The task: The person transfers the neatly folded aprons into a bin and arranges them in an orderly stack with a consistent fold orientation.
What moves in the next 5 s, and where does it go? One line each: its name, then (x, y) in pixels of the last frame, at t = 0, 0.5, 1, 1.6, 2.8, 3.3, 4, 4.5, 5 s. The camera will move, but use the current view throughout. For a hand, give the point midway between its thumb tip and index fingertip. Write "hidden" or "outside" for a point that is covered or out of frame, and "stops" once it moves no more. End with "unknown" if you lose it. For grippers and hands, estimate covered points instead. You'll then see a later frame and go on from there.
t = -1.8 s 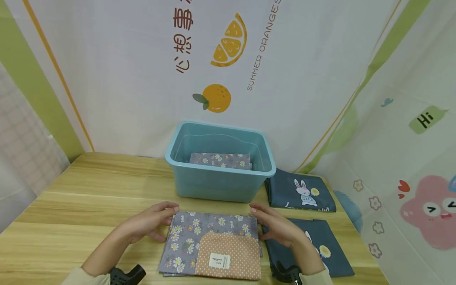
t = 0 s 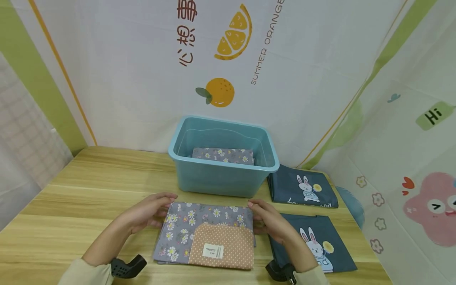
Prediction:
purple floral apron with orange pocket: (207, 234) (207, 232) (207, 232) (207, 230) (207, 229) (206, 229) (208, 231) (211, 227) (217, 209)
left hand: (171, 199) (169, 198) (171, 200) (170, 206) (173, 209) (170, 207) (167, 210) (166, 205) (170, 185)
right hand: (246, 203) (246, 203) (245, 202) (244, 211) (242, 210) (246, 213) (248, 218) (256, 213) (267, 195)

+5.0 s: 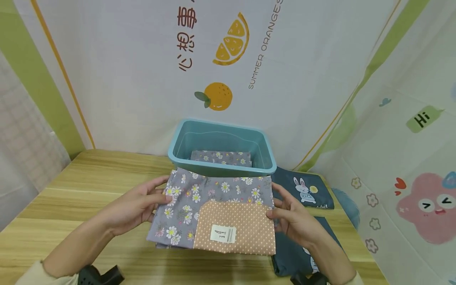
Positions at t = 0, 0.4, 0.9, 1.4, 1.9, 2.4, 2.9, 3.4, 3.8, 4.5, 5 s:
purple floral apron with orange pocket: (216, 210) (220, 189) (226, 161) (227, 148) (229, 139) (227, 140) (225, 146) (226, 147) (227, 159) stops
left hand: (170, 186) (171, 165) (179, 139) (185, 128) (187, 120) (190, 123) (190, 130) (192, 131) (195, 132) (221, 156) (242, 193)
right hand: (264, 196) (269, 178) (272, 153) (265, 141) (265, 131) (259, 134) (255, 140) (255, 140) (256, 138) (283, 163) (300, 192)

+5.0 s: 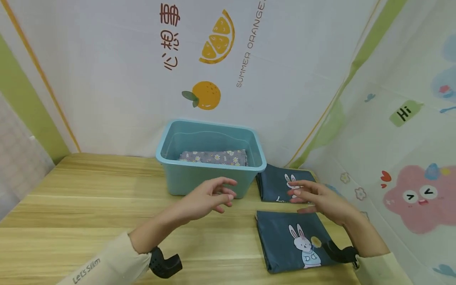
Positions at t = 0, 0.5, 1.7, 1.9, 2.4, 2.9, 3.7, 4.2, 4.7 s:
left hand: (231, 192) (247, 216) (260, 219) (260, 219) (259, 218) (258, 219) (260, 224) (263, 225) (256, 222)
right hand: (289, 189) (299, 210) (325, 218) stops

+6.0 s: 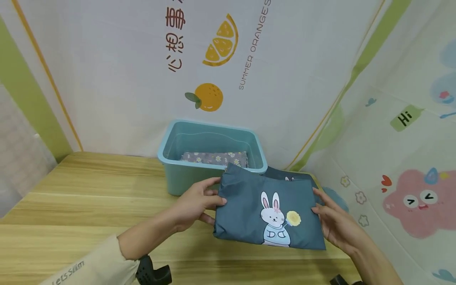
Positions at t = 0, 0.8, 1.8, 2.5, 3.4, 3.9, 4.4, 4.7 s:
dark blue rabbit apron: (269, 209) (231, 161) (219, 139) (215, 143) (214, 155) stops
left hand: (220, 188) (189, 146) (181, 128) (181, 134) (185, 137) (202, 142) (238, 160) (259, 178)
right hand: (311, 197) (275, 153) (251, 132) (246, 138) (244, 138) (258, 144) (277, 158) (286, 168)

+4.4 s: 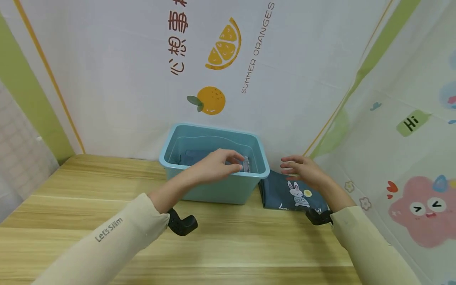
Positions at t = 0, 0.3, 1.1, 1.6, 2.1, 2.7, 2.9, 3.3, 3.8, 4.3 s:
dark blue rabbit apron with lettering: (294, 192) (294, 192) (294, 192) (296, 192) (296, 193) (298, 200) (297, 199) (298, 202) (303, 205) (305, 208)
left hand: (240, 165) (261, 183) (277, 202) (270, 192) (271, 193) (265, 194) (265, 192) (263, 190) (270, 198) (270, 195)
right hand: (280, 162) (289, 173) (312, 186) (319, 189) (321, 192) (324, 198) (326, 196) (328, 195) (328, 197) (330, 198)

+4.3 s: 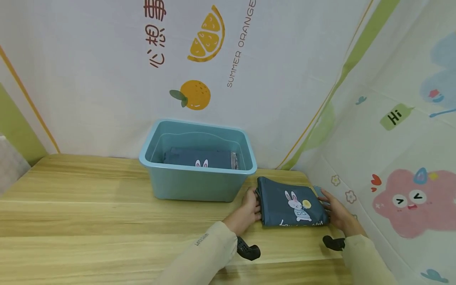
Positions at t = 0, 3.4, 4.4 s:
dark blue rabbit apron with lettering: (292, 203) (266, 189) (213, 143)
left hand: (257, 192) (217, 172) (171, 128)

